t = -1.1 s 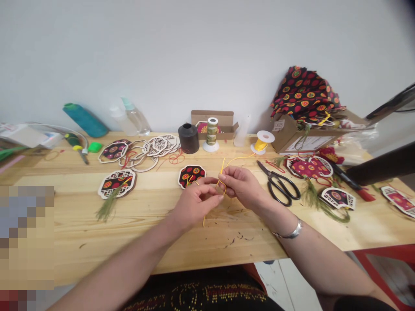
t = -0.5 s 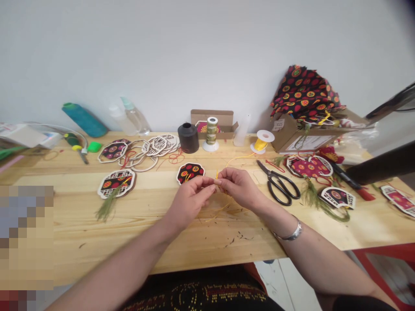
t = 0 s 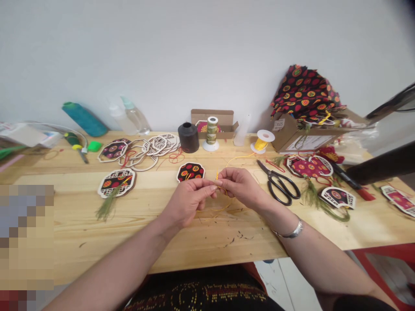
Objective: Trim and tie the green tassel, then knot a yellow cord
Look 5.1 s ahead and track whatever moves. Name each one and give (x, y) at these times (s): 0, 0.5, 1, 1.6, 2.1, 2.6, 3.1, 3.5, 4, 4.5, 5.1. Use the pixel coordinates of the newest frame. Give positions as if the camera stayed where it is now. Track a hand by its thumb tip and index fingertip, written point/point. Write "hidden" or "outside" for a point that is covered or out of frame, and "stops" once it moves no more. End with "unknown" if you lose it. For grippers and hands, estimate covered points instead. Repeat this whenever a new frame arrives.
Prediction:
yellow cord: (217, 182) (213, 181) (208, 183) (213, 180) (216, 180) (215, 180) (217, 181) (220, 181) (223, 177) (216, 180) (217, 182)
left hand: (217, 187)/(220, 187) (212, 180)/(212, 182) (212, 177)/(211, 183) (215, 181)/(212, 182) (218, 183)/(217, 186) (217, 183)/(215, 188) (216, 183)/(218, 184) (218, 190)/(217, 191) (218, 189)/(212, 193) (217, 188)/(220, 187) (218, 187)/(220, 188)
right hand: (212, 182)/(219, 185) (218, 175)/(222, 186) (211, 199)/(211, 204) (215, 174)/(213, 180) (214, 176)/(222, 183) (213, 181)/(217, 183) (216, 179)/(223, 185) (221, 173)/(223, 180) (218, 174)/(226, 183) (214, 180)/(221, 186) (213, 181)/(221, 188)

